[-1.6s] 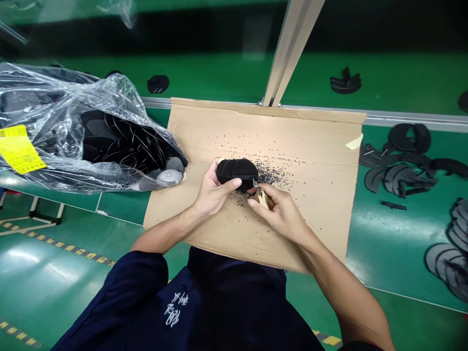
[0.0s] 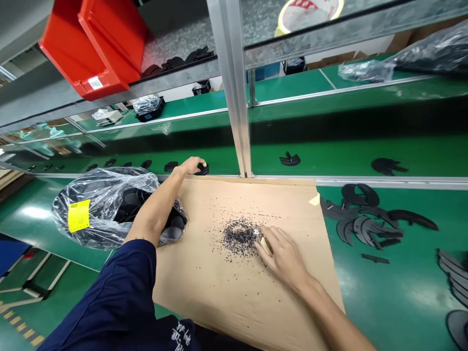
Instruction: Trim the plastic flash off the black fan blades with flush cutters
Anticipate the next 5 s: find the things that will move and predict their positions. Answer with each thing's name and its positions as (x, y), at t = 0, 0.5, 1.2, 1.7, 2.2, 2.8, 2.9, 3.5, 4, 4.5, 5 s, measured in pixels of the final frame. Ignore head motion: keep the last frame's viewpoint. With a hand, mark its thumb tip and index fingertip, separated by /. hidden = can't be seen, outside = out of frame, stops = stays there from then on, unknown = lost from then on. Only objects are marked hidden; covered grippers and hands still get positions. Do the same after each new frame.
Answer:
yellow-handled flush cutters: (263, 241) (252, 238) (261, 243) (293, 229) (261, 233) (249, 243) (248, 243) (248, 244) (253, 237) (259, 239) (251, 244)
stack of black fan blades: (201, 169) (202, 170) (190, 171) stops
stack of black fan blades: (290, 160) (290, 160) (285, 165) (269, 217) (238, 227) (235, 227) (235, 227) (235, 228) (235, 228) (226, 224) (224, 226)
left hand: (205, 165)/(203, 162) (209, 170)/(207, 170) (294, 165)/(292, 159) (259, 220)/(258, 216) (237, 234)/(236, 218) (232, 235)/(232, 225) (232, 235)/(232, 225) (233, 236)/(232, 227) (233, 236)/(231, 216) (229, 232)/(227, 221) (227, 231)/(219, 221)
right hand: (257, 239)/(254, 227) (259, 240)/(252, 228) (267, 246)/(258, 237) (273, 225)/(275, 222) (247, 229)/(248, 225) (244, 239)/(243, 240) (244, 239)/(244, 241) (244, 238)/(248, 246) (237, 236)/(246, 241) (245, 234)/(245, 233) (242, 238)/(241, 237)

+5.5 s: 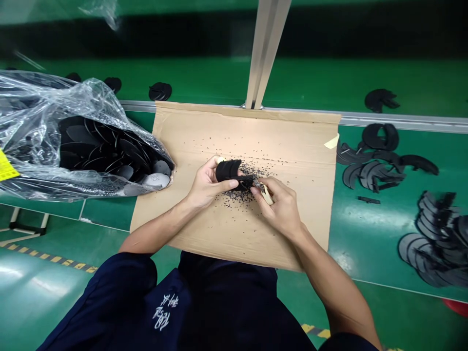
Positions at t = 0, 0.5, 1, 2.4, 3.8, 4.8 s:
yellow-handled flush cutters: (264, 191) (265, 191) (273, 183) (274, 190) (267, 208) (275, 207)
stack of black fan blades: (231, 174) (231, 176) (232, 176) (251, 194) (241, 196) (242, 198)
left hand: (240, 180)/(224, 168) (241, 184)/(221, 171) (249, 180)/(233, 169) (247, 180)/(251, 171) (249, 204)/(256, 188) (242, 210)/(254, 187)
right hand: (252, 186)/(252, 185) (252, 186)/(253, 189) (251, 184)/(256, 183) (251, 193)/(256, 188) (252, 202)/(247, 196) (251, 201)/(252, 199)

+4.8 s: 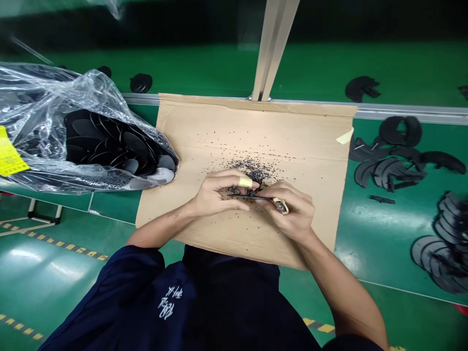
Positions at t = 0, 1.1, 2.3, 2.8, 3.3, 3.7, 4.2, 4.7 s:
yellow-handled flush cutters: (281, 206) (281, 208) (282, 184) (284, 179) (277, 187) (285, 187) (276, 193) (262, 197)
stack of black fan blades: (247, 196) (249, 214) (216, 84) (197, 83) stops
stack of black fan blades: (361, 89) (361, 89) (361, 89) (361, 89) (394, 83) (393, 108) (247, 198) (226, 185)
left hand: (247, 208)/(260, 185) (257, 210)/(258, 207) (216, 85)/(208, 69) (225, 92)/(224, 85) (366, 92)/(368, 96) (352, 95)/(338, 95) (254, 185)/(248, 177) (244, 196)/(248, 188)
right hand: (257, 199)/(257, 197) (257, 216)/(258, 207) (280, 180)/(279, 182) (285, 187)/(282, 178) (282, 189)/(279, 179) (282, 186)/(283, 179) (264, 191)/(265, 188) (257, 194)/(255, 189)

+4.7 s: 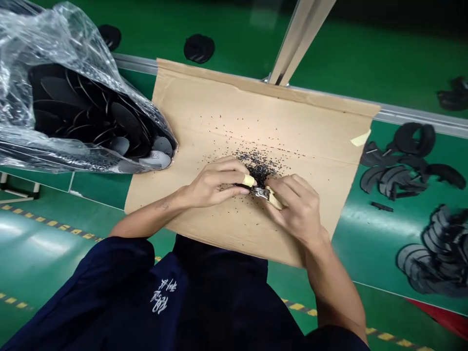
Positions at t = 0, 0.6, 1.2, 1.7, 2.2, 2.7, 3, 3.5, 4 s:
yellow-handled flush cutters: (268, 196) (267, 196) (278, 201) (267, 195) (265, 199) (264, 199) (277, 198) (285, 193) hidden
stack of black fan blades: (241, 185) (240, 186) (243, 187) (250, 167) (252, 175) (251, 177) (248, 164) (261, 191) hidden
left hand: (250, 194)/(256, 185) (252, 195)/(253, 185) (254, 195)/(254, 185) (252, 182)/(235, 174) (253, 189)/(239, 182) (254, 192)/(240, 187) (249, 176)/(236, 171) (221, 183)/(228, 176) (114, 140)/(118, 139)
right hand: (263, 192)/(261, 186) (269, 189)/(265, 191) (264, 193)/(263, 192) (256, 190)/(258, 194) (253, 193)/(256, 200) (250, 192)/(255, 199) (257, 192)/(263, 202) (261, 189)/(272, 193) unknown

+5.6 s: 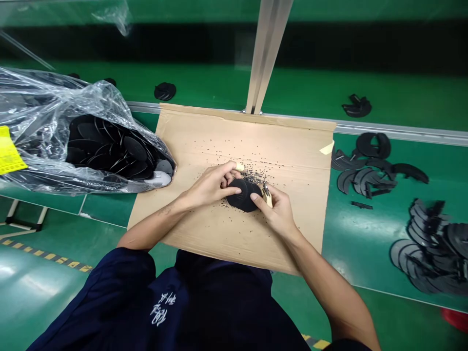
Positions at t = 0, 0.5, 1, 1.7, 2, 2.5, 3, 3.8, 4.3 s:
yellow-handled flush cutters: (267, 196) (272, 193) (269, 206) (263, 208) (268, 208) (269, 209) (266, 211) (264, 198) (264, 197)
stack of black fan blades: (244, 195) (244, 194) (241, 199) (237, 202) (239, 204) (238, 222) (238, 203) (213, 90) (214, 94)
left hand: (240, 188)/(242, 175) (245, 191)/(248, 188) (249, 206)/(255, 189) (249, 209)/(253, 196) (235, 208)/(254, 201) (246, 220)/(247, 213) (246, 211)/(255, 199) (214, 84)/(211, 77) (219, 89)/(215, 82)
right hand: (249, 191)/(259, 200) (247, 193)/(254, 188) (249, 201)/(252, 201) (245, 204)/(248, 203) (245, 208)/(249, 204) (248, 215)/(250, 207) (248, 204)/(252, 206) (259, 191)/(261, 193) (264, 195)/(258, 184)

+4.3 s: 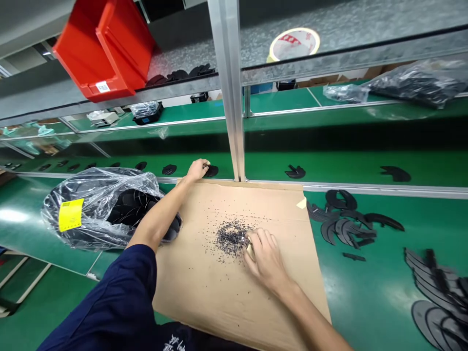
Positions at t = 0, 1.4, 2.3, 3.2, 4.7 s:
yellow-handled flush cutters: (249, 247) (276, 229) (246, 245) (252, 238) (244, 244)
stack of black fan blades: (210, 171) (199, 172) stops
stack of black fan blades: (295, 173) (253, 216) (241, 233) (238, 231) (234, 240)
left hand: (213, 167)/(211, 164) (255, 222)/(245, 213) (231, 236)/(231, 232) (228, 231)/(229, 227) (229, 238)/(234, 233)
right hand: (248, 245)/(242, 235) (263, 223)/(259, 218) (241, 241)/(245, 247) (240, 235)/(245, 241) (245, 240)/(242, 236)

